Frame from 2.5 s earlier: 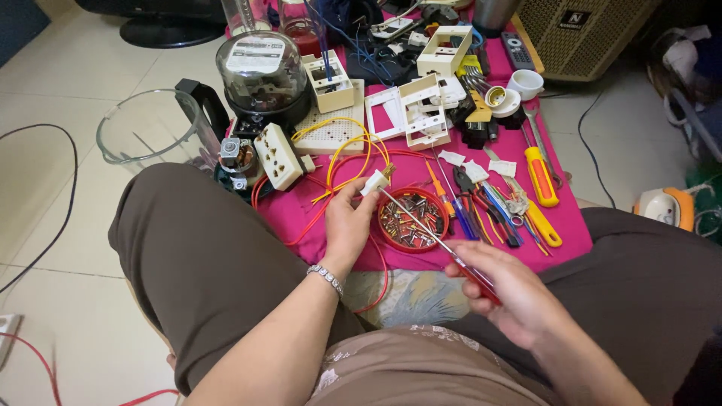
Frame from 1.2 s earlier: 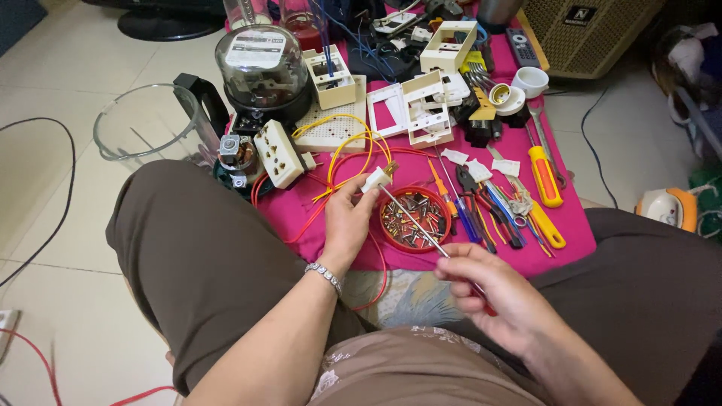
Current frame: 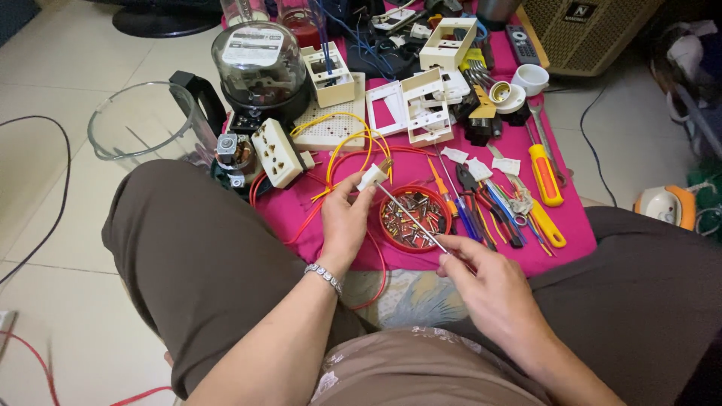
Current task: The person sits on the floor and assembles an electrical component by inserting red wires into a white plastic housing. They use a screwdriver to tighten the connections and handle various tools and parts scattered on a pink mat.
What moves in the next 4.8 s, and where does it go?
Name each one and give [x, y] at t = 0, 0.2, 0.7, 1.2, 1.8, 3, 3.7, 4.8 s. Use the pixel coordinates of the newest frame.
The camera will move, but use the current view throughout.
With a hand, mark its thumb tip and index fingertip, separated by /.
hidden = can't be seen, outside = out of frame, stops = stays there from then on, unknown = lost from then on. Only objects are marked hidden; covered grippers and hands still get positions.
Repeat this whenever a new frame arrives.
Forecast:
long red-handled screwdriver: [444, 248] [448, 250] [434, 244] [432, 245] [509, 192] hidden hidden hidden
white plug with red cord: [372, 177] [373, 178] [373, 178] [374, 179] [366, 169] [478, 212] [488, 213] [410, 203]
left hand: [371, 191]/[364, 175] [371, 191]/[366, 175] [370, 193]/[367, 176] [372, 193]/[369, 178] [369, 178]/[366, 171] [440, 254]/[442, 236] [405, 274]/[403, 265] [369, 194]/[374, 194]
right hand: [447, 263]/[441, 242] [462, 251]/[441, 243] [437, 258]/[429, 234] [446, 248]/[426, 236] [508, 213]/[509, 198] [508, 170]/[493, 170] [528, 165]/[510, 160] [465, 136]/[452, 127]

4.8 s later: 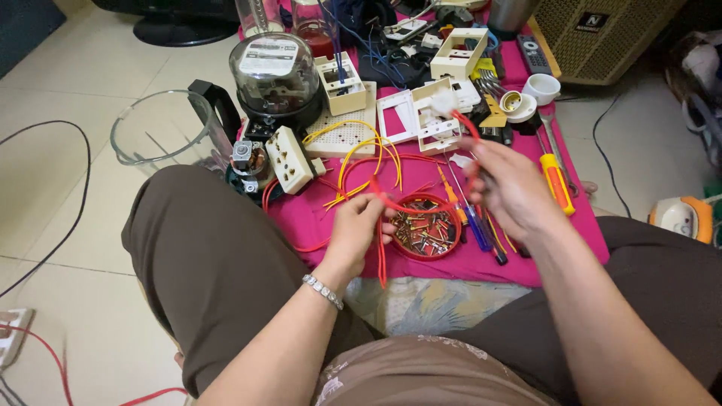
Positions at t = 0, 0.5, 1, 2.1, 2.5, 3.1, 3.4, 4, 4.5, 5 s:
white plug with red cord: [423, 210] [345, 188] [352, 191] [359, 171] [349, 169] [342, 165] [341, 170] [351, 173] stops
left hand: [383, 200]/[387, 200] [388, 197]/[401, 198] [387, 187]/[394, 182] [360, 174]/[368, 172] [378, 175]/[368, 155] [412, 201]/[403, 199] [380, 190]/[383, 172] [418, 210]/[424, 204] [413, 210]/[416, 207] [412, 211]/[414, 209]
right hand: [479, 143]/[466, 135] [411, 163]/[405, 162] [421, 221]/[406, 237] [450, 216]/[444, 214] [444, 195]/[442, 192] [459, 207]/[452, 202] [445, 207]/[444, 205] [442, 217]/[439, 217] [436, 213]/[434, 215] [436, 217]/[431, 212]

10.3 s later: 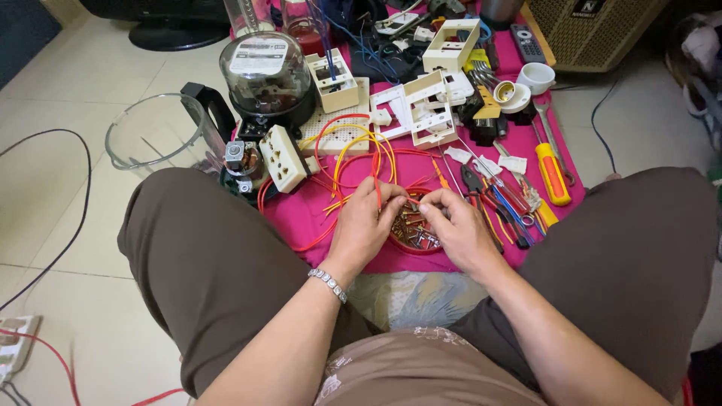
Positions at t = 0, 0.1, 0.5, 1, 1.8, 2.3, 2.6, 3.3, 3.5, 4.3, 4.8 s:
left hand: [401, 203]/[406, 199] [401, 203]/[406, 199] [402, 204]/[406, 200] [402, 204]/[406, 200] [410, 233]/[400, 232] [406, 208]/[406, 188] [403, 213]/[410, 204] [401, 207]/[404, 203] stops
right hand: [423, 210]/[417, 209] [423, 213]/[419, 210] [426, 208]/[422, 207] [425, 208]/[422, 209] [397, 235]/[396, 206] [455, 191]/[459, 184] [430, 206]/[422, 198] [438, 207]/[436, 203] [433, 209]/[432, 207] [433, 205]/[431, 198] [431, 206]/[425, 203]

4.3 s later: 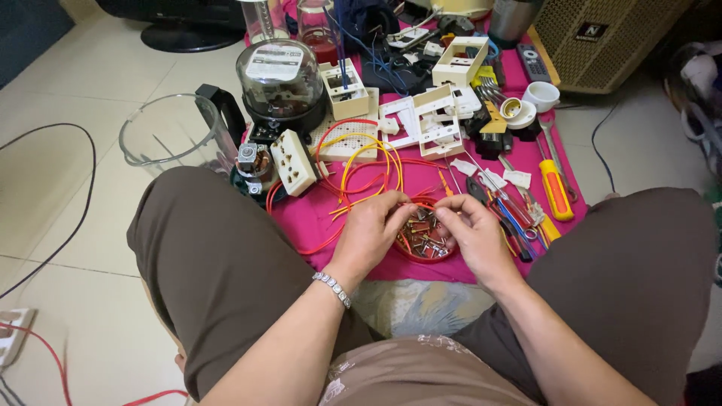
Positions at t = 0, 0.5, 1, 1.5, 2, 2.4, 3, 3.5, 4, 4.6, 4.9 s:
left hand: [411, 211]/[410, 208] [412, 210]/[411, 206] [410, 209]/[410, 205] [410, 208]/[406, 204] [410, 211]/[409, 207] [410, 211]/[410, 206] [410, 210]/[407, 204] [412, 211]/[412, 206] [394, 197]/[394, 191] [410, 205]/[406, 190] [411, 210]/[407, 192]
right hand: [441, 213]/[439, 207] [439, 214]/[433, 211] [439, 213]/[434, 210] [437, 213]/[432, 213] [440, 208]/[434, 212] [440, 209]/[435, 212] [437, 211]/[433, 212] [443, 207]/[437, 207] [459, 204]/[454, 207] [430, 235]/[424, 229] [428, 239]/[431, 233]

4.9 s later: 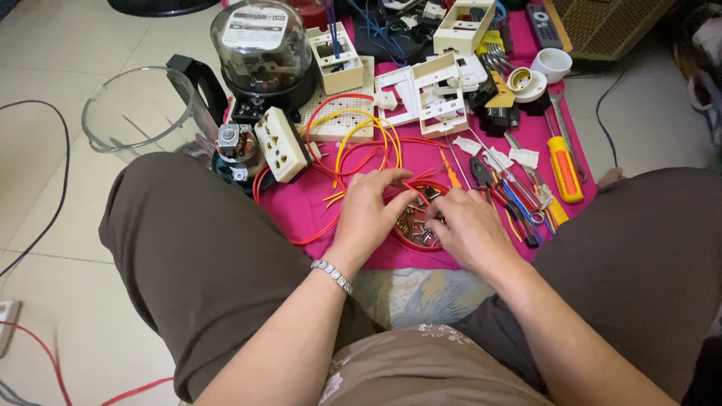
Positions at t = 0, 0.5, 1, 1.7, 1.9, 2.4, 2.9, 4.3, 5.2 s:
long red-handled screwdriver: [517, 188] [517, 188] [519, 180] [507, 185] [465, 226] [454, 227] [453, 226] [450, 232] [457, 232]
white plug with red cord: [338, 161] [359, 160] stops
small metal screw terminal: hidden [427, 205] [422, 203] [389, 171] [364, 148] [359, 152] [361, 156] [372, 159] [390, 168]
left hand: [413, 198]/[409, 178] [418, 207]/[420, 207] [420, 211]/[419, 204] [389, 173]/[388, 167] [360, 156]/[359, 147] [352, 153]/[356, 148] [355, 153]/[359, 147] [369, 160]/[372, 158] [384, 169]/[387, 164]
right hand: [431, 227]/[434, 220] [441, 210]/[439, 202] [516, 182]/[523, 167] [509, 195]/[505, 185] [480, 243]/[471, 225] [468, 241]/[460, 227] [465, 236]/[454, 223] [453, 254]/[449, 234] [460, 244]/[455, 233]

